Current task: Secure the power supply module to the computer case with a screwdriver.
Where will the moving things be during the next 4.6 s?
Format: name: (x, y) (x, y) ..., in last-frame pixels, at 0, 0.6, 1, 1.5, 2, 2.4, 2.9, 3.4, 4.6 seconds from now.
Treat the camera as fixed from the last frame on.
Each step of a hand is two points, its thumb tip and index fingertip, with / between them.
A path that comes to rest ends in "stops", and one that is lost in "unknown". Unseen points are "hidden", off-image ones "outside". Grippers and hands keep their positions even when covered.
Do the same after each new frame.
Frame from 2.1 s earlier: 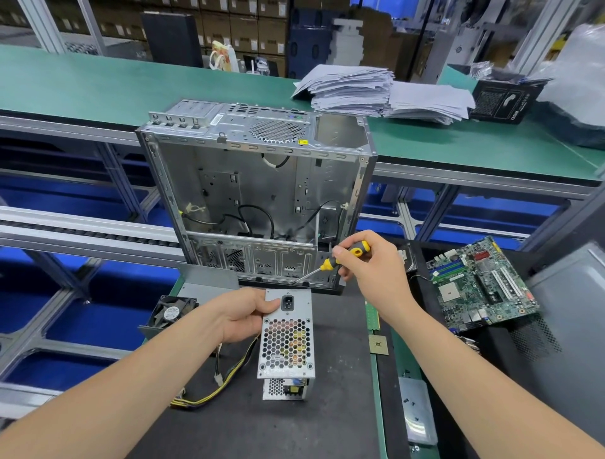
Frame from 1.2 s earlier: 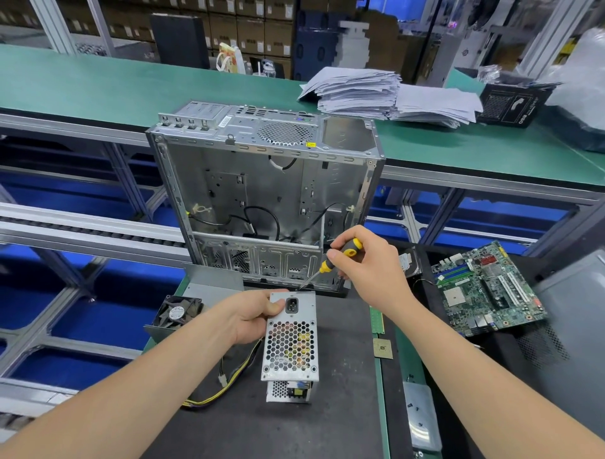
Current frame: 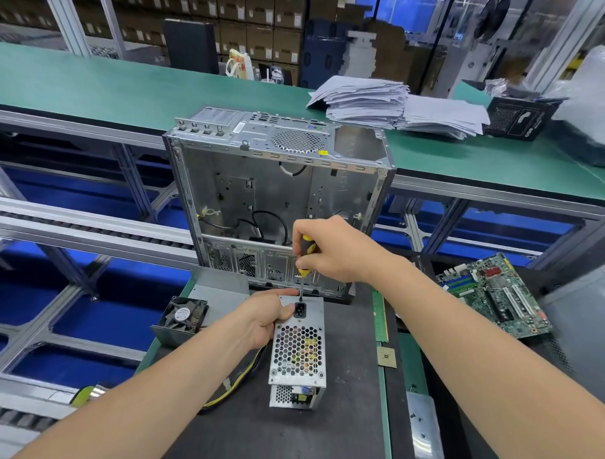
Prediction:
yellow and black screwdriver: (304, 265) (302, 266) (307, 267) (306, 276) (307, 269) (317, 266) (310, 267) (311, 263) (319, 263)
left hand: (288, 314)/(300, 296) (286, 315)/(302, 292) (290, 312)/(304, 291) (300, 302)/(303, 292) stops
right hand: (296, 263)/(300, 254) (307, 261)/(295, 266) (297, 256)/(306, 255) (285, 247)/(305, 253) (312, 262)/(303, 265) (292, 235)/(337, 247) (336, 263)/(308, 269) (289, 249)/(318, 244) (296, 242)/(340, 248)

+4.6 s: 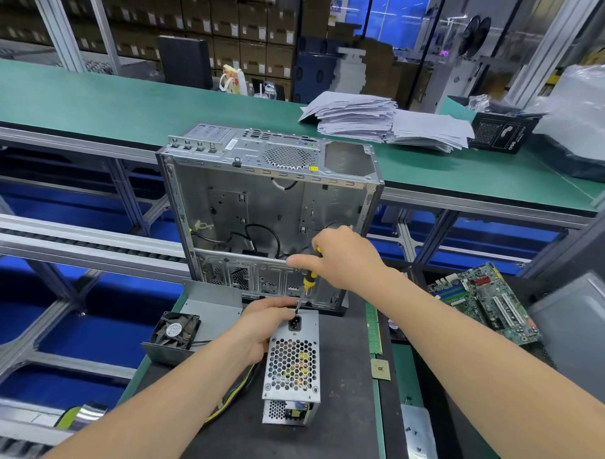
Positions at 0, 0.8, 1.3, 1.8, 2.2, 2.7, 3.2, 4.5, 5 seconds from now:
yellow and black screwdriver: (311, 277) (298, 284) (313, 279) (296, 283) (302, 279) (314, 272) (389, 305) (474, 410) (473, 408)
left hand: (293, 316)/(298, 304) (294, 317)/(298, 305) (295, 316)/(300, 304) (291, 316)/(297, 304) (291, 317)/(296, 305) (284, 305)/(296, 311) (341, 293)/(351, 296) (422, 431)/(418, 419) (425, 441)/(421, 433)
right hand: (288, 257)/(331, 262) (294, 280)/(293, 276) (290, 250)/(331, 264) (299, 280)/(289, 279) (300, 275)/(297, 270) (309, 262)/(313, 262) (397, 304)/(409, 305) (480, 424)/(484, 412) (478, 422)/(483, 409)

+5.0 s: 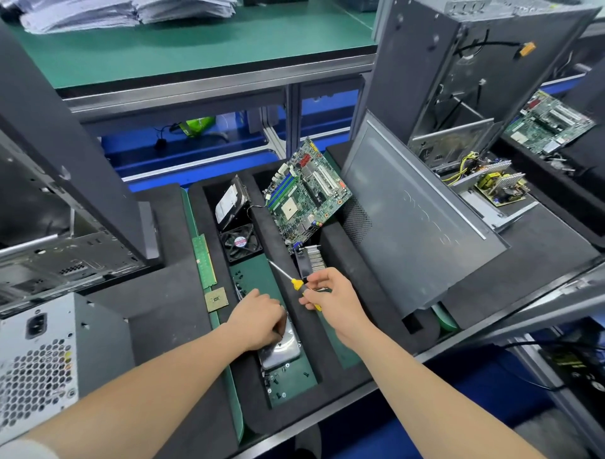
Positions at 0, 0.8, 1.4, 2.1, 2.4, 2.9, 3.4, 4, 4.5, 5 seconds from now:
yellow and black screwdriver: (302, 287) (294, 275) (173, 198) outside outside outside outside outside outside outside
power supply module with cables: (52, 364) (52, 364) (52, 364) (52, 364) (52, 364) (52, 364) (52, 364) (53, 372) (57, 371) (44, 377)
small screw: hidden hidden (114, 217) outside outside outside outside outside outside outside
left hand: (280, 332)/(278, 326) (270, 288)/(266, 283) (103, 226)/(117, 226) outside outside outside outside (33, 351)/(58, 331) (33, 352)/(53, 334) (33, 348)/(41, 339)
right hand: (308, 296)/(309, 283) (299, 282)/(302, 272) (183, 190)/(194, 186) outside/(2, 204) outside outside/(11, 215) outside outside outside outside

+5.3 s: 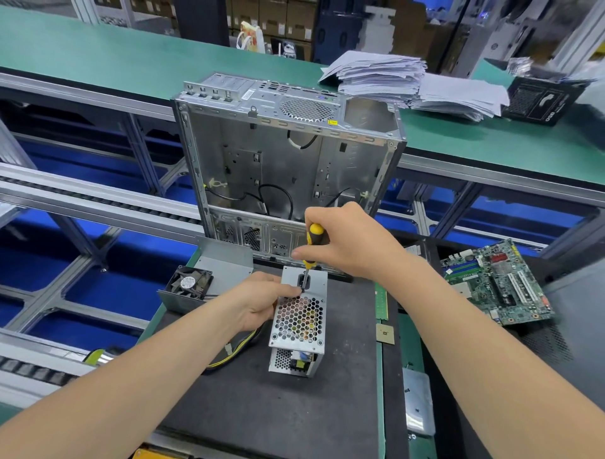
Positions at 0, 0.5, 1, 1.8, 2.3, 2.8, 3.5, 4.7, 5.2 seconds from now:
right hand: (293, 250)/(319, 243) (298, 258)/(296, 258) (280, 240)/(312, 239) (286, 249)/(308, 241) (311, 254)/(296, 255) (281, 244)/(312, 238) (303, 259)/(300, 255) (283, 230)/(330, 236) (296, 261)/(296, 253)

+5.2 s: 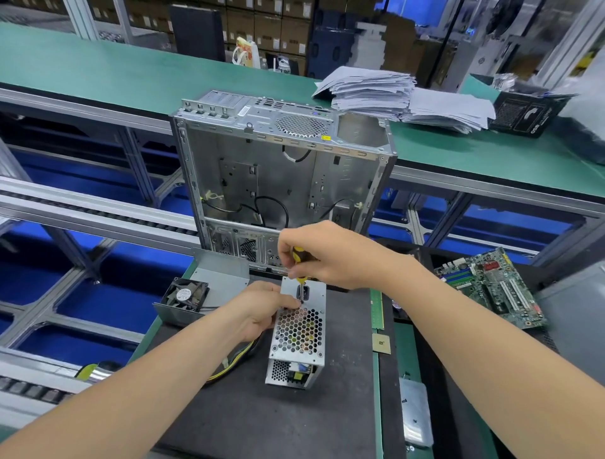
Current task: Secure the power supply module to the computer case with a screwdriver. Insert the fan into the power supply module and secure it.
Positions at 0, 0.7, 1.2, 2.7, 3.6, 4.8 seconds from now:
yellow and black screwdriver: (301, 271) (301, 275) (302, 265) (350, 301) (354, 307) (235, 294)
power supply module with cables: (298, 331) (298, 332) (298, 332) (322, 379) (325, 365) (303, 351)
left hand: (299, 307)/(297, 303) (300, 306)/(296, 302) (300, 306)/(297, 301) (377, 380)/(366, 369) (302, 324)/(316, 306) (206, 293)/(182, 275)
right hand: (292, 272)/(291, 265) (302, 275)/(287, 275) (283, 262)/(297, 248) (341, 314)/(332, 300) (350, 319)/(360, 315) (227, 303)/(241, 304)

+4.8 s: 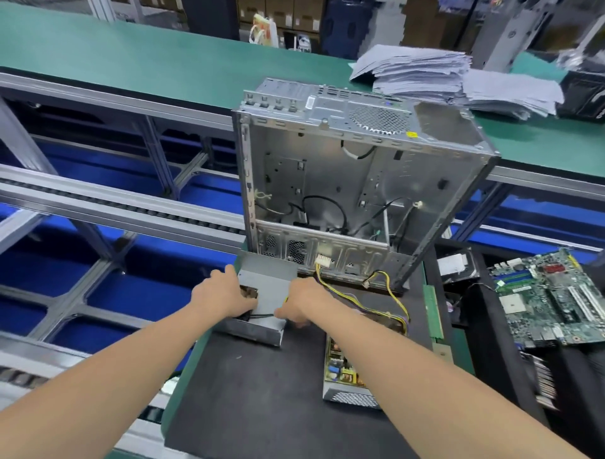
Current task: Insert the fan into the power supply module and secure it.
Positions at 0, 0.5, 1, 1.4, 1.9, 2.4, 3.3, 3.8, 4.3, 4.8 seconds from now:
yellow and black screwdriver: (288, 301) (298, 292) (416, 318) (448, 363) (452, 374) (458, 381) (441, 371) (447, 336) (420, 342) (420, 336)
small black cooling fan: (240, 298) (244, 284) (334, 323) (366, 364) (360, 377) (364, 380) (367, 383) (365, 385) (361, 382) (358, 382)
left hand: (256, 299)/(228, 279) (260, 279)/(235, 281) (361, 319)/(338, 300) (381, 370)/(375, 356) (372, 367)/(370, 356) (369, 379)/(383, 373) (402, 359)/(405, 358) (405, 375)/(396, 368) (398, 363)/(392, 370) (401, 369)/(401, 377)
right hand: (281, 311)/(296, 313) (296, 312)/(297, 308) (371, 313)/(374, 313) (393, 363)/(402, 357) (399, 364)/(406, 371) (411, 376)/(412, 384) (410, 371)/(407, 369) (439, 307)/(441, 337) (419, 355)/(409, 348) (408, 368)/(403, 361)

